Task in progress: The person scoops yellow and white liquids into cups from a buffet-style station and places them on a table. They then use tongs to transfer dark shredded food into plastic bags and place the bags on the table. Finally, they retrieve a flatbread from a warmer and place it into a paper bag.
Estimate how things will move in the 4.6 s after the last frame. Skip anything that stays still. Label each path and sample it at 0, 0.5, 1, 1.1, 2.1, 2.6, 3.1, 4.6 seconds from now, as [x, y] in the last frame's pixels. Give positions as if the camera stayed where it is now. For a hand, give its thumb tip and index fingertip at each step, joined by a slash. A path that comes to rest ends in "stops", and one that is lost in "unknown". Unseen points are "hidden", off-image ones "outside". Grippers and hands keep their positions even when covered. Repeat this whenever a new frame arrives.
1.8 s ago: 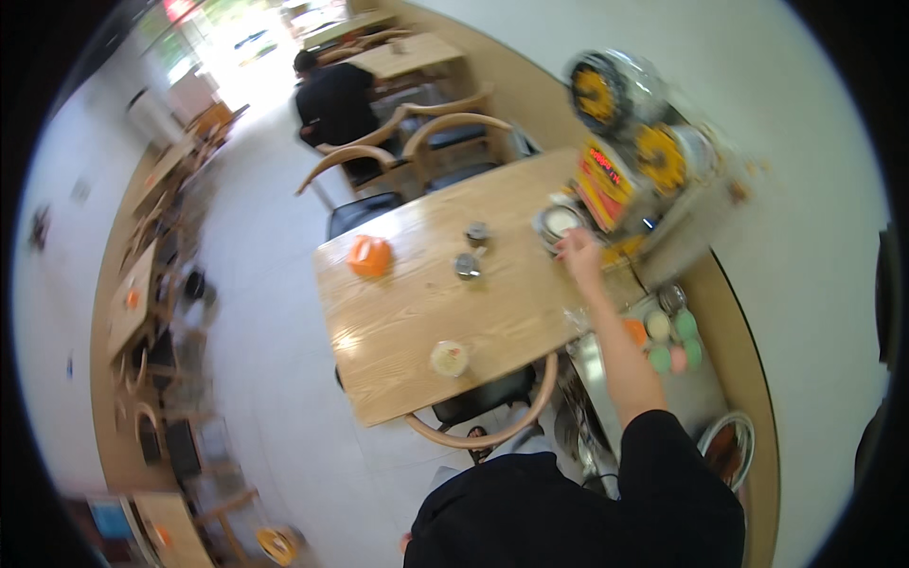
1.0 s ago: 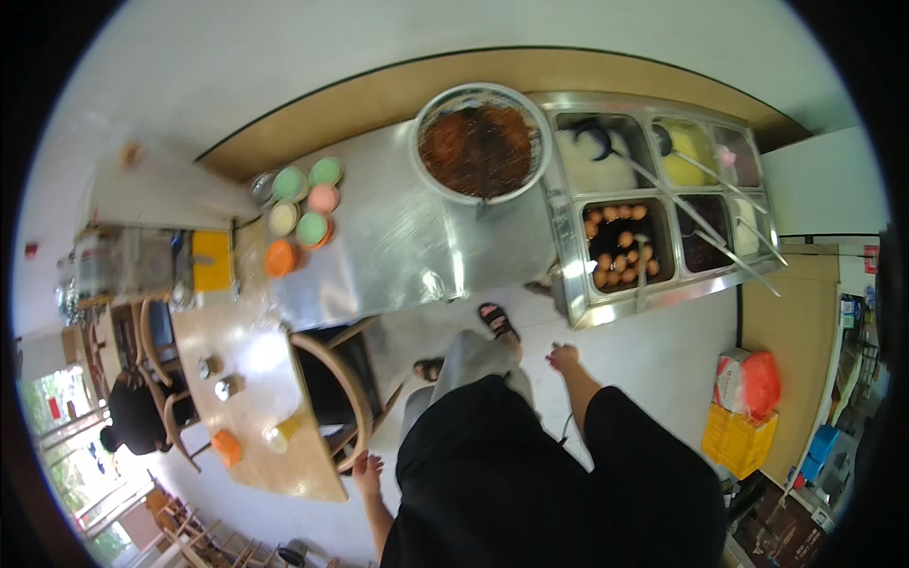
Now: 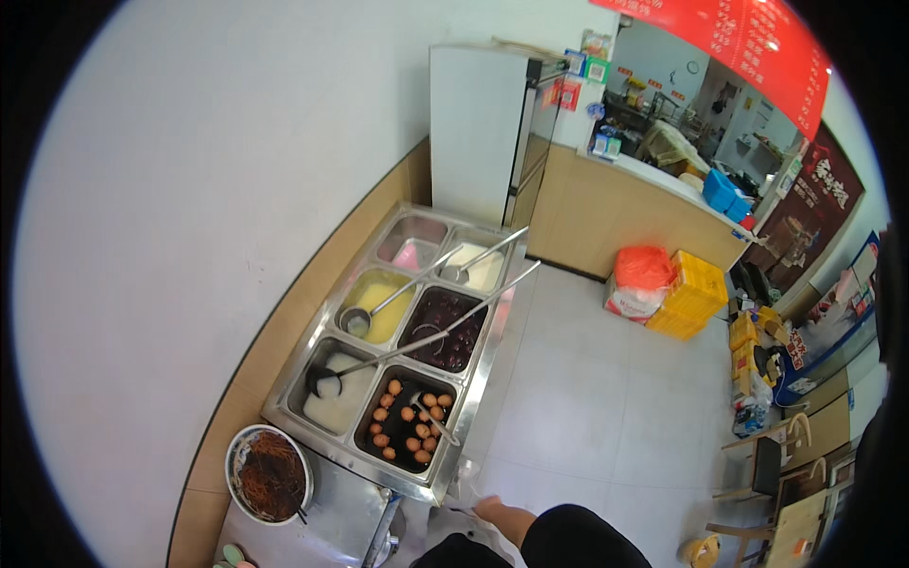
clear plastic bag for shredded food: [463, 490] outside outside outside outside outside outside [262, 483]
left hand: outside outside/[370, 567] outside outside outside outside outside [285, 506]/[290, 504]
right hand: [476, 512]/[479, 512] outside outside outside [301, 546]/[298, 540] outside outside [265, 491]/[270, 483]

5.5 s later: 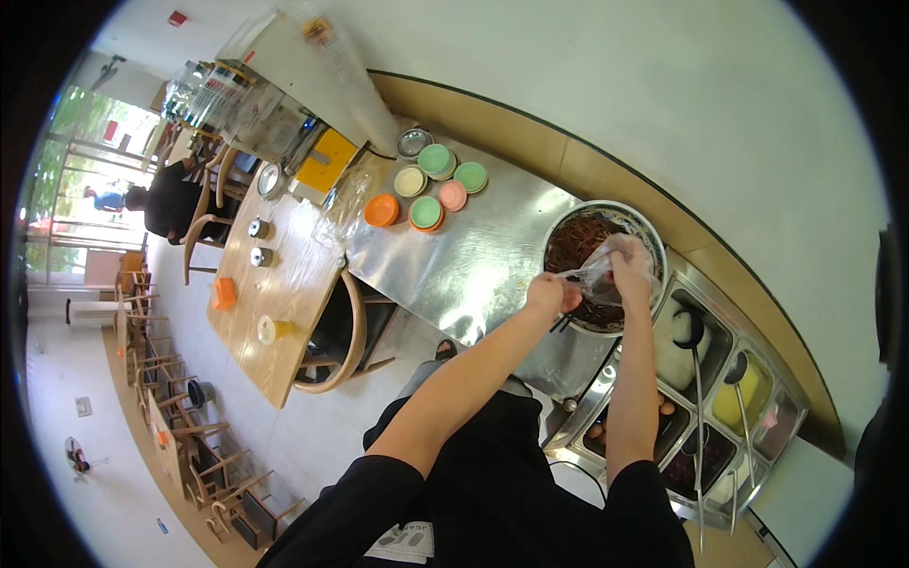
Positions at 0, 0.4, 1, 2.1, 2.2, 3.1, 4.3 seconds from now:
clear plastic bag for shredded food: [611, 270] [605, 299] [548, 278] [427, 295] [416, 295] [427, 348] [401, 335]
left hand: [562, 278]/[567, 279] [562, 230]/[573, 228] [486, 281]/[495, 269] [405, 332]/[392, 287] [386, 326]/[391, 302] [377, 391]/[379, 366] [352, 352]/[360, 351]
right hand: [619, 254]/[617, 239] [607, 332]/[618, 300] [598, 297]/[602, 288] [390, 338]/[395, 304] [376, 355]/[384, 295] [337, 355]/[350, 386] [372, 326]/[375, 328]

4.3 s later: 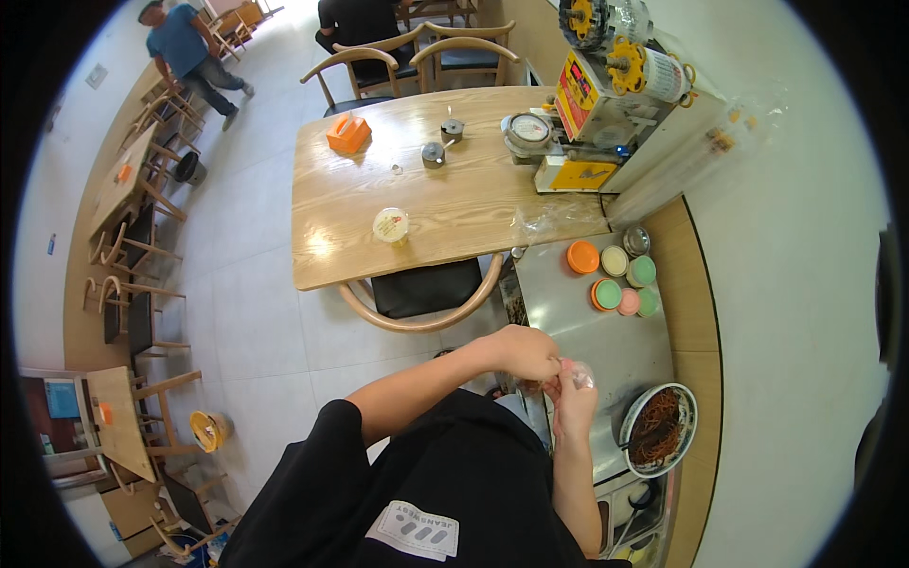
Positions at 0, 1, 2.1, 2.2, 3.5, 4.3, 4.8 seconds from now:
clear plastic bag for shredded food: [558, 376] [515, 369] [492, 271] [489, 262] [464, 245] stops
left hand: [550, 371]/[539, 368] [509, 344]/[516, 353] [471, 257]/[460, 258] [465, 242]/[455, 243] [377, 364]/[375, 365] [394, 378]/[389, 376] [462, 404]/[463, 389]
right hand: [567, 360]/[561, 361] [511, 361]/[513, 357] [505, 354]/[524, 333] [511, 359]/[530, 338] [500, 493]/[501, 494] [474, 502]/[464, 508] [502, 511]/[498, 509]

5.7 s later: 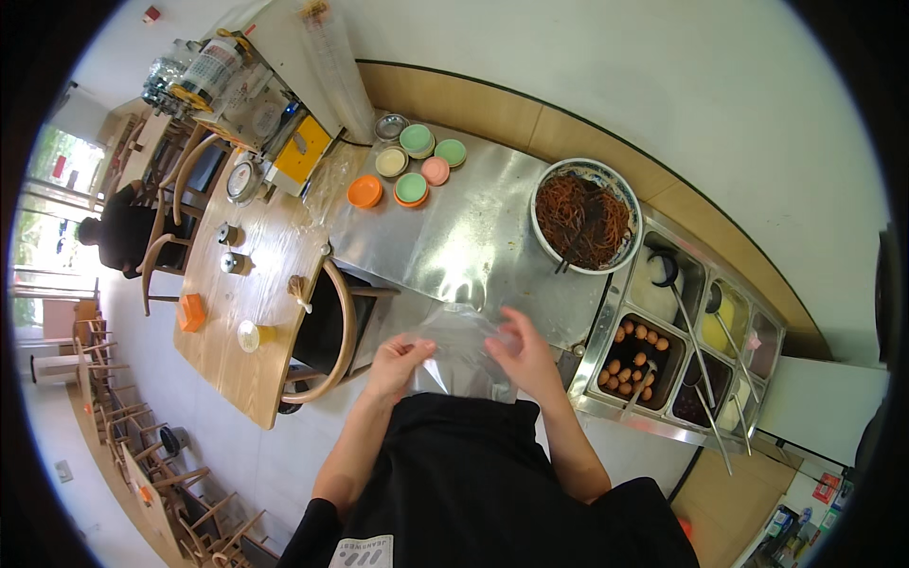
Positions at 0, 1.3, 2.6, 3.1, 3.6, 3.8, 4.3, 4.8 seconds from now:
clear plastic bag for shredded food: [462, 352] [503, 317] [596, 221] [608, 229] [534, 240] [490, 261] [454, 301] [494, 304]
left hand: [425, 340]/[430, 347] [490, 316]/[505, 290] [554, 249]/[563, 250] [573, 179]/[585, 184] [507, 220]/[524, 218] [446, 247]/[457, 244] [480, 340]/[471, 272] [482, 332]/[493, 318]
right hand: [496, 337]/[505, 319] [495, 313]/[486, 300] [601, 203]/[605, 197] [620, 252]/[610, 237] [543, 256]/[558, 231] [529, 279]/[530, 256] [460, 294]/[456, 299] [459, 320]/[448, 282]

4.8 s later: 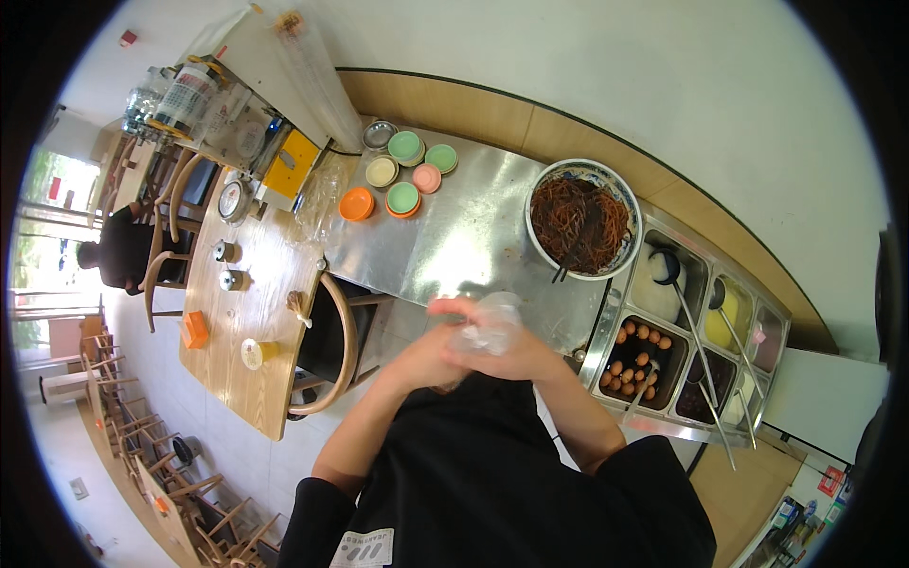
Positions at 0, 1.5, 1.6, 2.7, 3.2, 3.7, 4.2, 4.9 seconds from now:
sealed cup of white drink: [232, 199] [232, 199] [232, 199] [232, 199] [232, 199] [232, 199] [232, 199] [165, 269]
clear plastic bag for shredded food: [295, 304] [295, 304] [295, 304] [295, 304] [286, 292] [311, 296] [289, 237] [305, 273]
clear plastic bag for shredded food: [486, 327] [420, 316] [409, 320] hidden [274, 312] [318, 299] [280, 236] [288, 271]
left hand: [476, 353]/[486, 338] [407, 328]/[414, 336] [381, 327]/[396, 323] [320, 410]/[315, 411] [273, 332]/[271, 331] [307, 355]/[308, 357] [239, 252]/[230, 246] [177, 266]/[161, 272]
right hand: [449, 348]/[437, 310] [432, 343]/[428, 328] [416, 350]/[411, 336] [322, 416]/[313, 407] [280, 300]/[267, 289] [316, 292]/[300, 287] [277, 227]/[276, 221] [287, 274]/[285, 269]

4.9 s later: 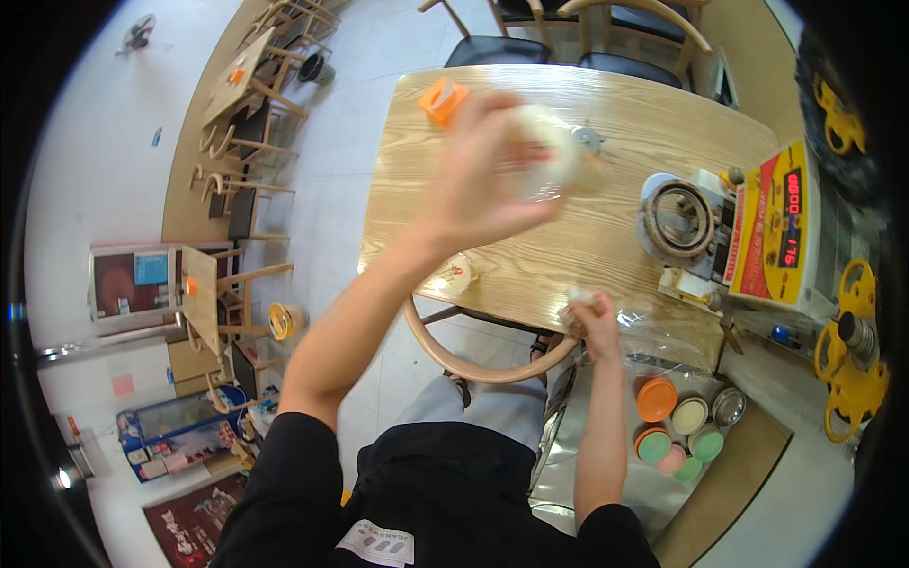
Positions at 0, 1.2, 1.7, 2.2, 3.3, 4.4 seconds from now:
sealed cup of white drink: [543, 156] [382, 462] hidden hidden [243, 489] [265, 546]
sealed cup of yellow drink: [454, 274] [395, 330] [267, 351] [235, 399] [213, 467] [232, 524]
clear plastic bag for shredded food: [577, 312] hidden hidden hidden [212, 456] [229, 512]
clear plastic bag for shredded food: [577, 305] hidden hidden hidden [211, 459] [228, 514]
left hand: [557, 187]/[532, 150] [373, 463]/[375, 468] [350, 467]/[362, 479] [344, 458]/[355, 467] [243, 489]/[249, 497] [264, 546]/[267, 545]
right hand: [572, 305]/[579, 296] [387, 337]/[399, 325] [270, 350]/[269, 344] [237, 396]/[234, 393] [214, 462]/[211, 460] [230, 519]/[230, 518]

